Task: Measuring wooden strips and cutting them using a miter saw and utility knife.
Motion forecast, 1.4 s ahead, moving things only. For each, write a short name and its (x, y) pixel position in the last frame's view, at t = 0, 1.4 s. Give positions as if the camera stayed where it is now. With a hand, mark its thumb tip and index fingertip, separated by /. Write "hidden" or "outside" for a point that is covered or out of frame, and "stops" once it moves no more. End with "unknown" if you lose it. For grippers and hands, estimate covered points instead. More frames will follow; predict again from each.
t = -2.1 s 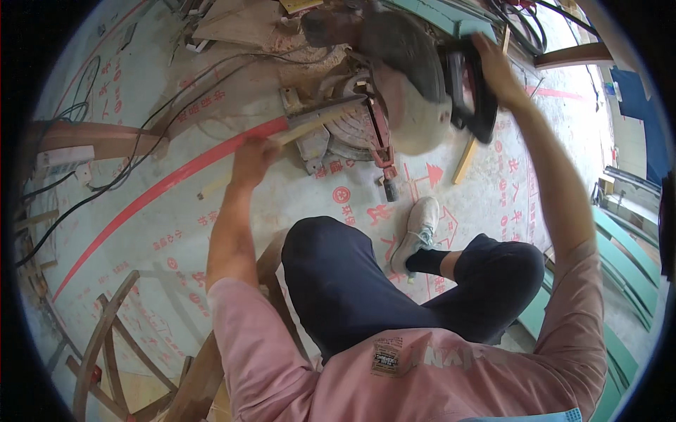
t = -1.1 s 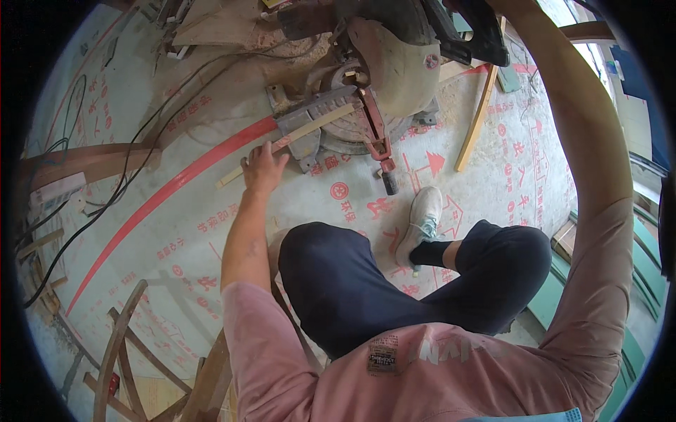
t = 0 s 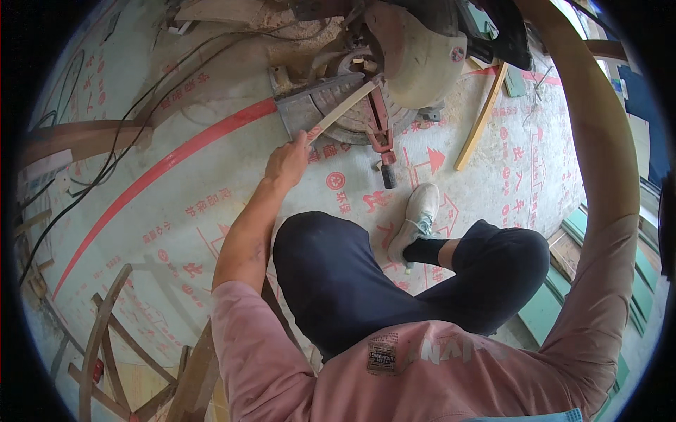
thin wooden strip: (315, 132) (333, 169)
left hand: (307, 148)/(300, 141) (338, 174)/(340, 162)

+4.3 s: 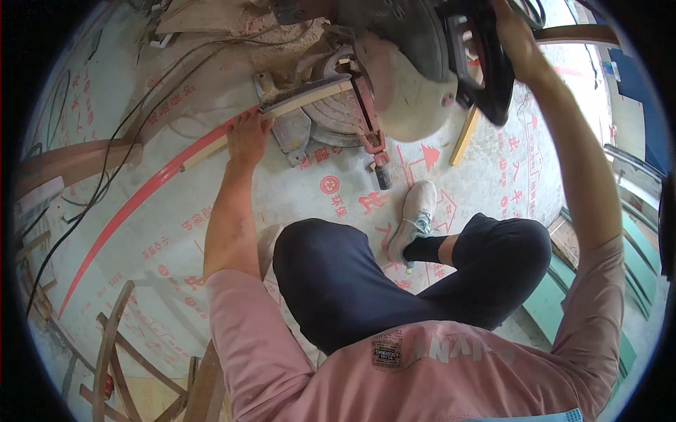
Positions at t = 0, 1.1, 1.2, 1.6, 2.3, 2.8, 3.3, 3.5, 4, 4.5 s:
thin wooden strip: (264, 116) (268, 115) (271, 113) (267, 128) (275, 121) (283, 117) (286, 109) (285, 108) stops
miter saw: (406, 61) (390, 90) (394, 89) (397, 74) (394, 37) (404, 41) (402, 75) (402, 80) (396, 85) (391, 80)
left hand: (274, 119)/(262, 113) (282, 116)/(270, 112) (283, 117)/(271, 111) (277, 130)/(267, 124) (272, 120)/(278, 122) (270, 130)/(257, 120) (282, 117)/(265, 111) stops
right hand: outside (491, 99)/(471, 82) (488, 104)/(469, 87) (496, 55)/(474, 55) outside outside (503, 39)/(473, 42) (502, 67)/(477, 56) (491, 94)/(472, 78) (487, 99)/(470, 85)

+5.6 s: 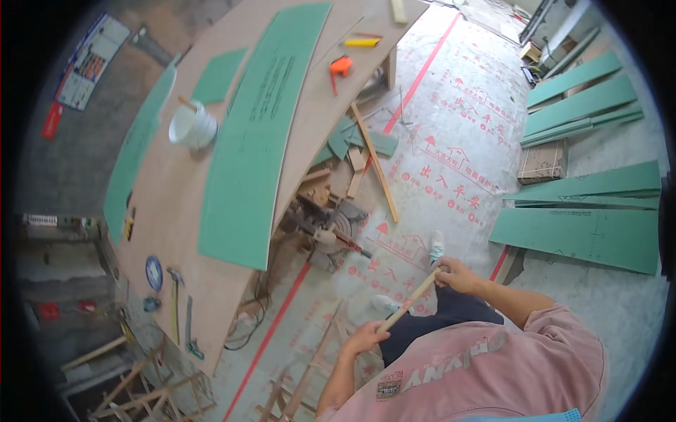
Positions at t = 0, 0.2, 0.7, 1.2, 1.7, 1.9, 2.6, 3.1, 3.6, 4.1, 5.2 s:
thin wooden strip: (409, 302) (444, 256) (498, 137) (477, 68) (452, 31) (442, 25) (324, 68) (326, 80) (329, 71) (346, 54) (390, 26)
orange tape measure: (341, 66) (341, 66) (341, 66) (341, 66) (341, 66) (341, 66) (336, 80) (339, 82) (352, 70) (365, 54) (361, 39)
yellow utility knife: (361, 42) (361, 42) (361, 42) (361, 42) (361, 42) (361, 42) (361, 42) (353, 49) (359, 51) (363, 43) (433, 1)
left hand: (388, 334)/(389, 327) (419, 294)/(417, 288) (482, 170)/(473, 175) (469, 89)/(463, 93) (456, 54)/(450, 58) (454, 54)/(445, 56) (343, 80)/(319, 95) (345, 83)/(329, 94) (348, 79)/(340, 85) (363, 61)/(354, 68) (355, 53)/(344, 58)
right hand: (434, 272)/(432, 273) (470, 226)/(468, 228) (511, 114)/(509, 123) (490, 51)/(487, 56) (451, 15)/(453, 19) (432, 7)/(435, 11) (428, 33)/(427, 37) (361, 61)/(357, 62) (342, 64)/(338, 64) (370, 45)/(367, 45) (441, 1)/(436, 8)

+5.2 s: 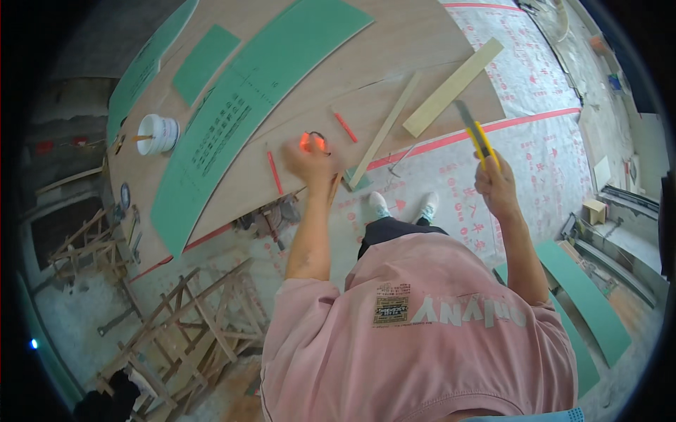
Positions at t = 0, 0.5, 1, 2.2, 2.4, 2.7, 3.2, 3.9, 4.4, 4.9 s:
yellow utility knife: (482, 145) (478, 161) (489, 174) (489, 208) (485, 209) (487, 207) (488, 208) (491, 204) (491, 201) (486, 205)
long red pencil: (274, 170) (284, 157) (442, 202) (482, 205) (487, 207) (479, 204) stops
left hand: (315, 140)/(298, 140) (290, 161)/(286, 160) (435, 179)/(441, 171) (472, 193)/(459, 206) (477, 192)/(461, 211) (473, 191)/(455, 207) (475, 192)/(458, 212) (479, 187)/(459, 205) (480, 186)/(456, 203) (474, 188)/(457, 209)
right hand: (490, 157)/(477, 155) (484, 168)/(475, 171) (490, 179)/(484, 183) (481, 219)/(492, 202) (479, 223)/(489, 204) (481, 220)/(491, 203) (482, 222)/(492, 206) (484, 218)/(495, 202) (485, 213)/(496, 199) (480, 216)/(491, 201)

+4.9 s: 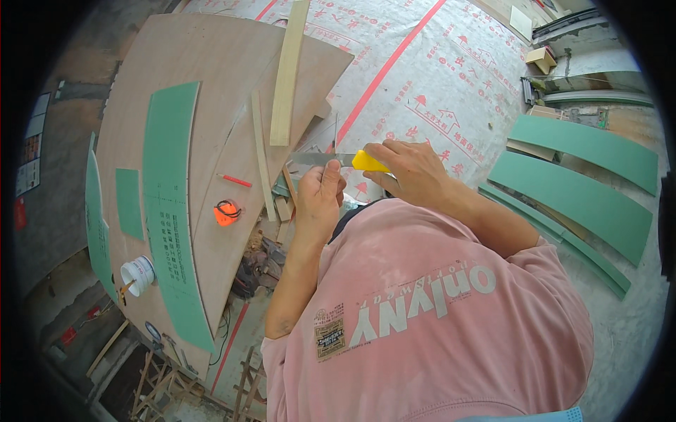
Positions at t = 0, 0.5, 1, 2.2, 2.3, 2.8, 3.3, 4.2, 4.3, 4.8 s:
long red pencil: (334, 177) (332, 178) (332, 180) (332, 177) (333, 177) (334, 186) (336, 189) (333, 184) (333, 183) (337, 192)

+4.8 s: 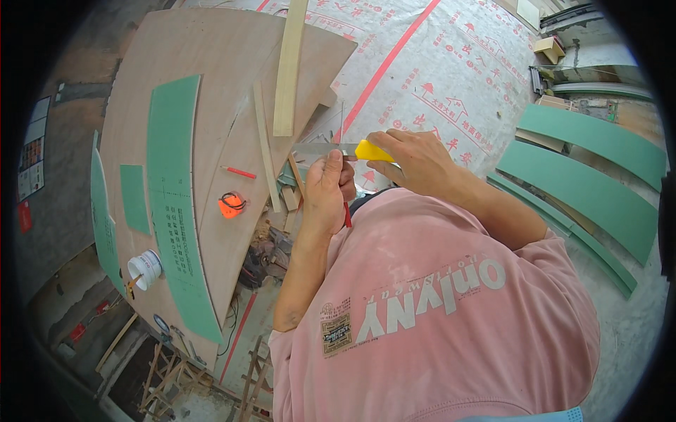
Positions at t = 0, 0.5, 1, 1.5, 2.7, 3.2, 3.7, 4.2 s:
yellow utility knife: (367, 151) (366, 154) (365, 149) (367, 150) (367, 152) (365, 156) (359, 165) (356, 169)
long red pencil: (341, 184) (337, 181) (335, 174) (337, 176) (339, 179) (337, 184) (332, 189) (329, 191)
left hand: (334, 148)/(350, 161) (334, 151)/(339, 171) (334, 150)/(343, 176) (336, 150)/(348, 174) (337, 151)/(352, 173) (333, 157)/(344, 163) (332, 166)/(338, 160) (331, 170)/(338, 187)
right hand: (375, 164)/(373, 142) (376, 168)/(373, 145) (375, 163)/(372, 141) (375, 164)/(373, 142) (374, 166)/(375, 145) (375, 170)/(371, 147) (370, 176)/(364, 156) (366, 181)/(360, 160)

